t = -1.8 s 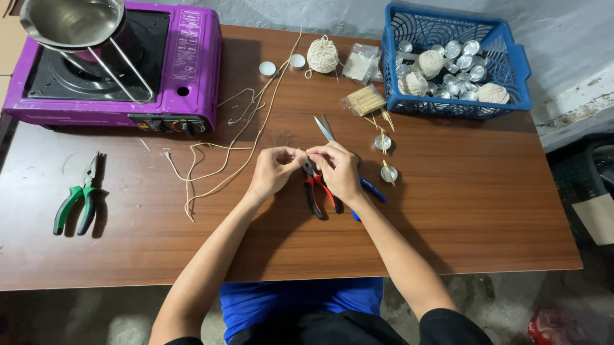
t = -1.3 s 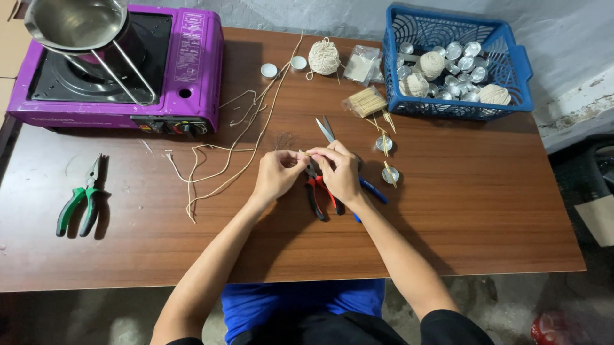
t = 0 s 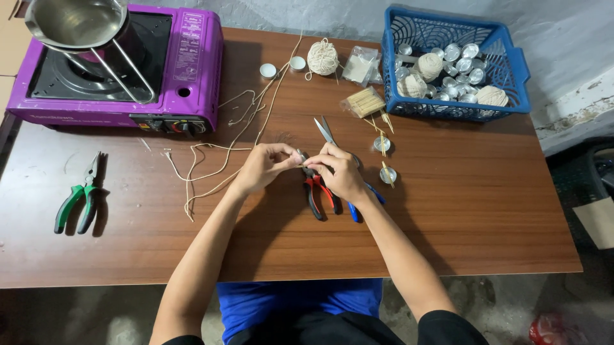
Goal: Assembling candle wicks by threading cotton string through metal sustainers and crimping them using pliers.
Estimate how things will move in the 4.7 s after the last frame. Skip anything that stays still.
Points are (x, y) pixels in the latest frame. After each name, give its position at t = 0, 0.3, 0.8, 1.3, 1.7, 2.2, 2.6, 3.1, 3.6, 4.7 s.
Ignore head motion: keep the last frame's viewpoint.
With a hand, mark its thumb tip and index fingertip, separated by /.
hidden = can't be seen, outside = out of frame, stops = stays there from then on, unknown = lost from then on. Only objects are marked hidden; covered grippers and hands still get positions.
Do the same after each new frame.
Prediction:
small bundle of wooden toothpicks: (301, 166) (301, 167) (309, 152) (306, 149) (306, 153) (305, 159) (300, 167) (298, 170) (304, 156) (301, 156)
right hand: (308, 165)/(307, 164) (307, 165)/(306, 165) (316, 151)/(312, 151) (314, 150)/(310, 149) (315, 153)/(311, 151) (311, 161)/(310, 160) (306, 166)/(304, 166) (304, 167)/(302, 168) (311, 155)/(309, 154) (307, 157)/(306, 155)

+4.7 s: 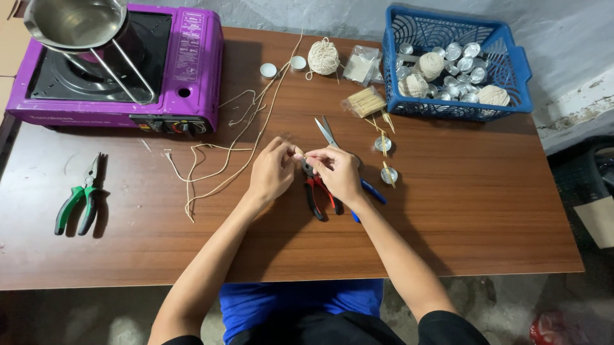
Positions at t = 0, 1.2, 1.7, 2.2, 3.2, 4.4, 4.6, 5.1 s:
red and black pliers: (317, 184) (317, 183) (326, 178) (325, 174) (319, 172) stops
small bundle of wooden toothpicks: (302, 156) (300, 147) (297, 142) stops
left hand: (299, 156)/(296, 157) (299, 149)/(285, 120) (295, 147)/(276, 116) (295, 148)/(279, 122) (293, 147)/(276, 122) (301, 142)/(301, 142) stops
right hand: (308, 157)/(307, 155) (305, 206)/(329, 187) (331, 181)/(336, 194) (329, 180)/(328, 188) (323, 179)/(323, 187) (322, 176)/(322, 186) (322, 176)/(322, 187) (319, 175)/(319, 183)

